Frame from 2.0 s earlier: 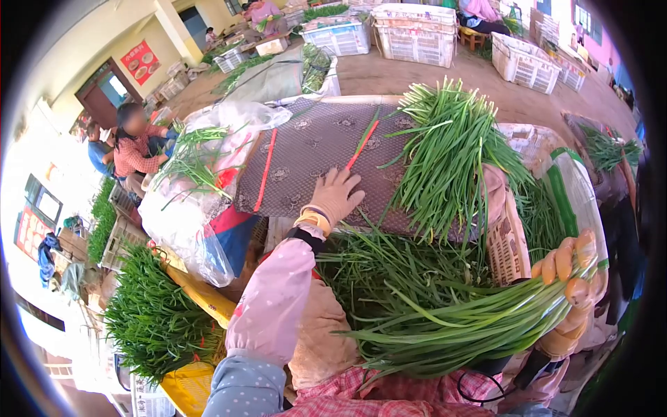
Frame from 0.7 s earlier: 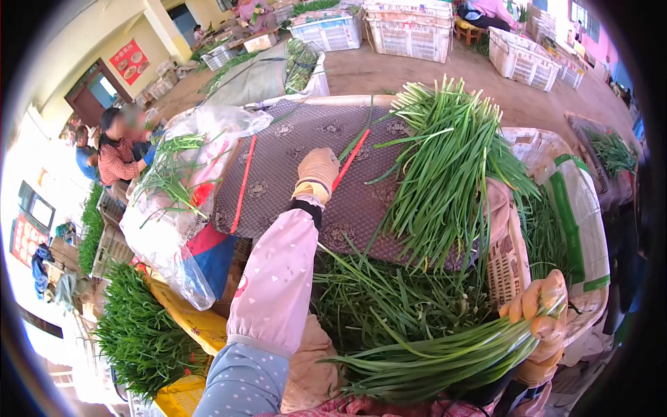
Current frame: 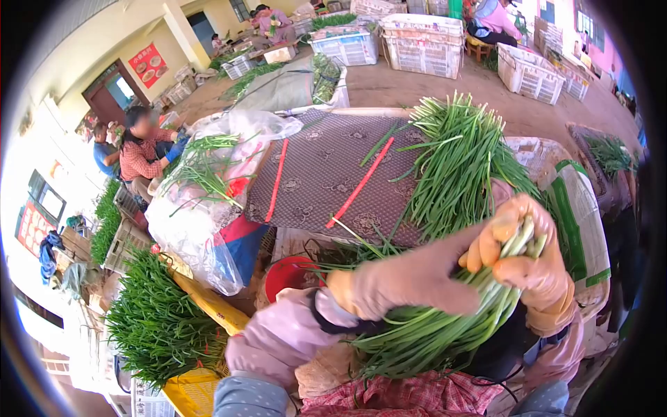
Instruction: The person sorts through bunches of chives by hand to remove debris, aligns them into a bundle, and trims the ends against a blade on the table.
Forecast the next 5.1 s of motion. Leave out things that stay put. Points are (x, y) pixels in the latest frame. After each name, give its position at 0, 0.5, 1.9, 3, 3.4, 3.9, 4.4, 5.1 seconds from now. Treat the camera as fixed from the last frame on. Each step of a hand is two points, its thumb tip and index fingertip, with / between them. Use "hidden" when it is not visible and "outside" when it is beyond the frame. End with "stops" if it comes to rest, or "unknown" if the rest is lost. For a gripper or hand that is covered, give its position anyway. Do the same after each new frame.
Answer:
red tie strip: (361, 185) (361, 185) (362, 196) (363, 209) stops
smaller bunch of chives: (459, 318) (448, 305) (329, 187) (329, 190) (328, 186) stops
left hand: (482, 300)/(500, 219) (435, 339)/(476, 306) (352, 189)/(357, 161) (362, 207)/(351, 158) (358, 203)/(345, 160) (292, 127)/(318, 114) (354, 138)/(339, 120) (337, 158)/(329, 148)
right hand: (498, 270)/(502, 218) (433, 237)/(426, 208) (358, 233)/(362, 223) (382, 169)/(378, 159) (389, 167)/(381, 155) (360, 238)/(336, 221) (351, 261)/(345, 232) (339, 308)/(357, 247)

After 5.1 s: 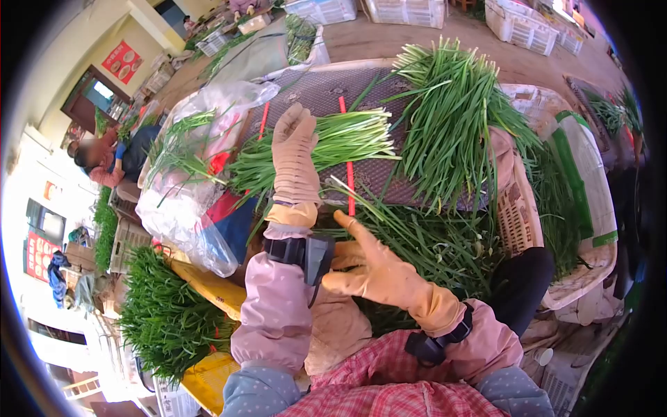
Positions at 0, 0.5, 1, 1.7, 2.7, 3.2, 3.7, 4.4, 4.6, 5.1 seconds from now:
large bunch of chives: (446, 123) (446, 123) (446, 123) (453, 119) (496, 124) (455, 220) (436, 222) (386, 272) (377, 272) (461, 84)
left hand: (308, 117)/(300, 107) (328, 135)/(316, 125) (391, 145)/(376, 121) (458, 101)/(422, 78) (510, 161)/(477, 111) (452, 213)/(460, 216) (446, 233)/(453, 238) (382, 280)/(398, 265) (364, 281)/(384, 264) (437, 119)/(428, 105)
right hand: (325, 286)/(342, 213) (326, 275)/(354, 220) (486, 140)/(488, 135) (490, 86)/(492, 93) (513, 118)/(515, 110) (482, 188)/(471, 169) (474, 203)/(471, 190) (392, 272)/(355, 240) (402, 273)/(366, 227) (466, 136)/(449, 85)

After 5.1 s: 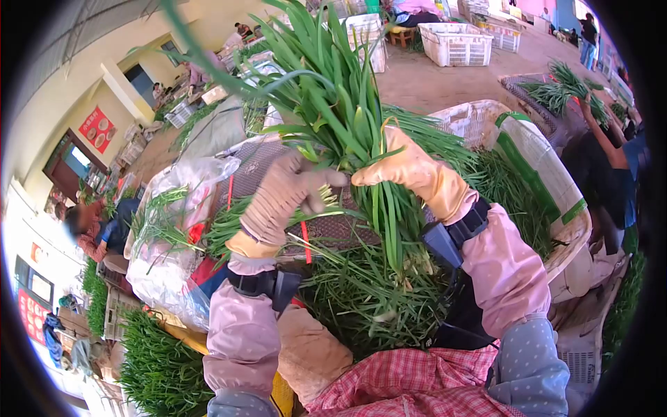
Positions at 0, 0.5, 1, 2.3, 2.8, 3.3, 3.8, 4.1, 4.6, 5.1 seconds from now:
large bunch of chives: (354, 141) (359, 116) (370, 122) (293, 208) (304, 229) (274, 229) (268, 245) (275, 243) (268, 247) (267, 247)
left hand: (332, 175)/(334, 164) (379, 129)/(363, 108) (392, 83)/(359, 61) (238, 149)/(254, 144) (233, 164)/(245, 172) (174, 186)/(191, 177) (157, 206)/(176, 202) (168, 211)/(187, 210) (173, 212)/(189, 208) (169, 219)/(189, 207)
right hand: (356, 181)/(340, 147) (359, 160)/(343, 122) (360, 113)/(353, 101) (436, 228)/(434, 202) (363, 237)/(373, 228) (383, 263)/(389, 232) (379, 268)/(374, 256) (363, 265)/(363, 234) (347, 264)/(336, 245) (381, 255)/(390, 216)

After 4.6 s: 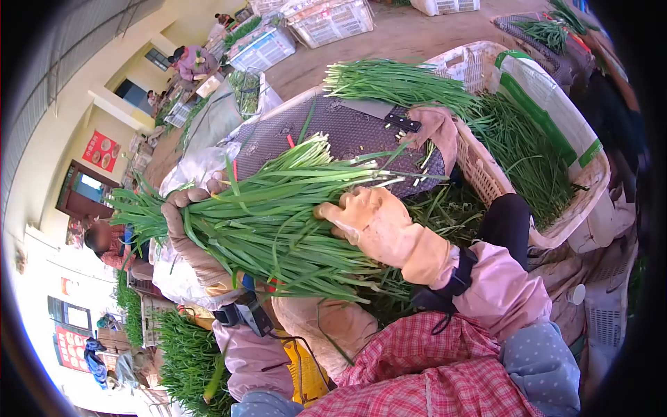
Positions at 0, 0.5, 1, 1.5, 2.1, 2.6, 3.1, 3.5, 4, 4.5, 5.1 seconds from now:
large bunch of chives: (261, 224) (261, 225) (254, 226) (255, 224) (255, 229) (260, 233) (262, 247) (260, 250) (264, 245) (261, 241) (271, 232)
left hand: (163, 210)/(178, 202) (162, 217)/(178, 201) (152, 215)/(165, 211) (153, 208)/(169, 203) (148, 219)/(165, 215) (151, 230)/(166, 235) (158, 245)/(165, 248) (163, 260)/(162, 246) (144, 260)/(163, 249) (152, 246)/(161, 244) (256, 89)/(262, 102)
right hand: (348, 229)/(332, 211) (380, 216)/(383, 172) (445, 258)/(447, 259) (374, 260)/(365, 252) (355, 236)/(360, 229) (383, 190)/(387, 196) (377, 218)/(367, 211) (370, 218)/(356, 205) (367, 203)/(362, 185) (403, 220)/(396, 205) (360, 249)/(354, 238)

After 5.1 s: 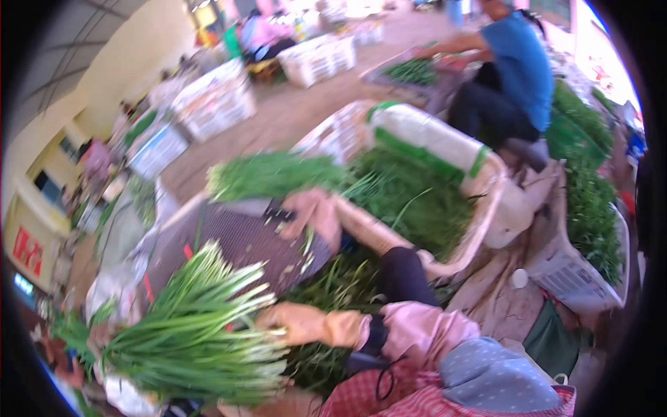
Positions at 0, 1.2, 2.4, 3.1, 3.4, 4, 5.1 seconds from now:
large bunch of chives: (182, 349) (177, 329) (174, 333) (175, 335) (174, 336) (169, 333) (167, 326)
left hand: (137, 227)/(145, 237) (100, 316)/(111, 324) (96, 320)/(106, 334) (99, 320)/(105, 329) (101, 324)/(112, 333) (92, 315)/(102, 325) (92, 300)/(106, 305)
right hand: (264, 345)/(257, 337) (244, 321)/(240, 298) (262, 310)/(265, 304) (246, 321)/(247, 320) (298, 316)/(295, 311) (284, 320)/(279, 304) (316, 319)/(318, 315)

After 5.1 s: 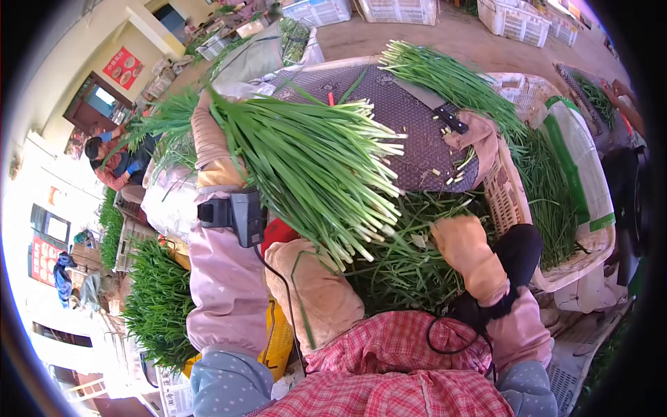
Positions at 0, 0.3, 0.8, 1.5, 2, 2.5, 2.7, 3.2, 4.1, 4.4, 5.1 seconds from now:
large bunch of chives: (287, 151) (291, 139) (296, 125) (301, 119) (299, 119) (314, 117) (310, 117) (331, 93) (337, 78) (335, 94) (326, 93)
left hand: (206, 88)/(223, 97) (207, 79)/(220, 88) (225, 69)/(251, 67) (238, 59)/(249, 62) (224, 53)/(242, 56) (236, 46)/(260, 48) (233, 49)/(260, 47) (236, 31)/(260, 28) (230, 7)/(252, 7) (233, 23)/(244, 22) (219, 35)/(239, 27)
right hand: (437, 235)/(440, 233) (406, 223)/(402, 211) (367, 195)/(350, 190) (401, 174)/(381, 180) (412, 255)/(420, 221) (363, 212)/(356, 219) (398, 231)/(390, 237) (366, 214)/(334, 195) (416, 181)/(399, 158) (424, 234)/(418, 225) (412, 223)/(412, 203)

